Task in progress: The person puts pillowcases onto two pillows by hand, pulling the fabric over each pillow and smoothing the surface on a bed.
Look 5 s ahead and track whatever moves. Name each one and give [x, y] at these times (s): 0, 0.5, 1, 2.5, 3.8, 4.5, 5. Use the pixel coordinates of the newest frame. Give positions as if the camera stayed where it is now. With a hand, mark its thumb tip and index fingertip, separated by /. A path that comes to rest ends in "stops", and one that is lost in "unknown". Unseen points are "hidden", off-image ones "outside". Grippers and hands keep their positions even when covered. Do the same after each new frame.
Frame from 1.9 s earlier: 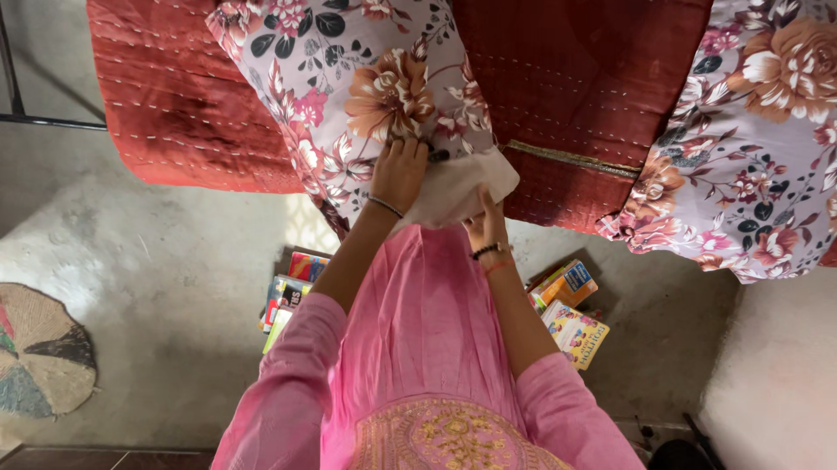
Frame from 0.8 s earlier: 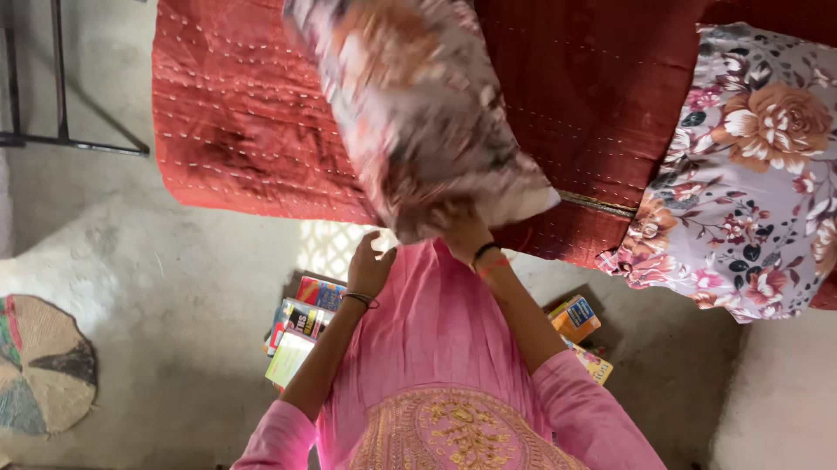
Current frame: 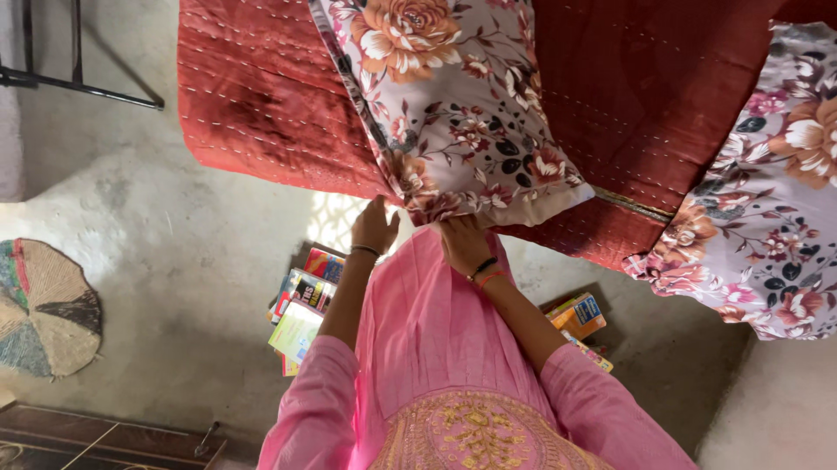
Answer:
long pillow in floral pillowcase: [445, 98] [440, 90] [471, 109] [426, 127] [402, 111] [505, 109] [482, 119]
left hand: [397, 214]/[385, 204] [396, 190]/[393, 202] [431, 284]/[426, 304] [502, 206]/[502, 183] [335, 192]/[336, 197] [455, 206]/[450, 193] [399, 217]/[403, 229]
right hand: [441, 236]/[437, 220] [426, 231]/[423, 219] [446, 164]/[447, 152] [513, 268]/[506, 266] [512, 218]/[533, 180] [542, 246]/[552, 231] [531, 230]/[531, 221]

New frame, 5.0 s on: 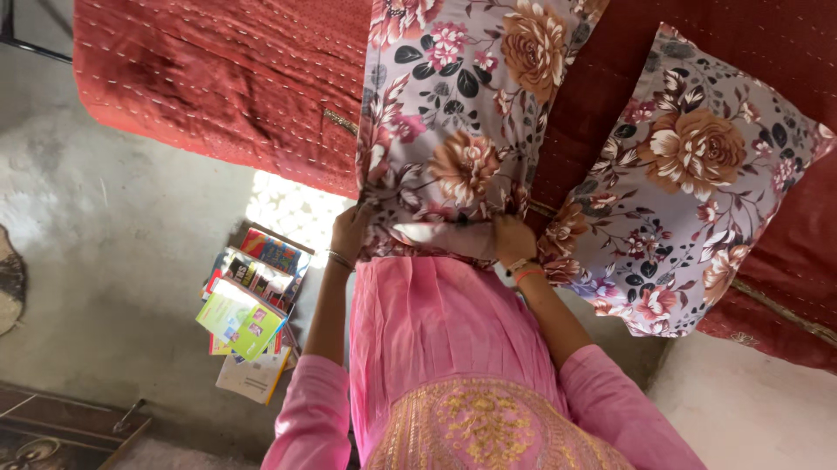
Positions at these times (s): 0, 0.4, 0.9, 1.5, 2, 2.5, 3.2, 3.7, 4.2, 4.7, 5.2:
long pillow in floral pillowcase: [458, 117] [487, 96] [738, 96] outside [549, 43] [529, 58] [518, 64] outside stops
left hand: [370, 207]/[374, 219] [394, 154]/[404, 163] outside outside [416, 153]/[418, 162] [378, 170]/[380, 178] [371, 195]/[360, 196] outside [534, 102]/[535, 56] [535, 57]/[534, 5] [471, 181]/[474, 142]
right hand: [497, 230]/[498, 221] [524, 219]/[528, 203] outside outside [587, 198]/[585, 188] [597, 218]/[588, 210] [550, 222]/[561, 219] outside [566, 59]/[594, 18] outside [519, 245]/[523, 218]

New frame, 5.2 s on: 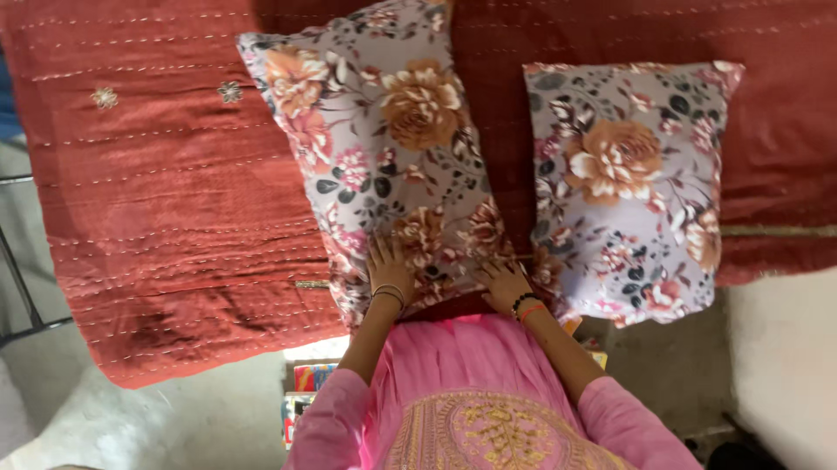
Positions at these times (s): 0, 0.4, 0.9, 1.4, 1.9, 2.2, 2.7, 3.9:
short pillow in floral pillowcase: [628, 189] [590, 175] [541, 167] [555, 175] [446, 337] outside outside outside
left hand: [413, 269]/[396, 237] [495, 256]/[478, 233] [482, 189]/[440, 182] [485, 196]/[460, 190] [417, 379]/[399, 371] outside outside outside
right hand: [486, 295]/[476, 270] [539, 253]/[540, 226] [599, 184]/[629, 164] [603, 181]/[606, 181] [539, 301]/[537, 290] [435, 406]/[431, 392] outside outside

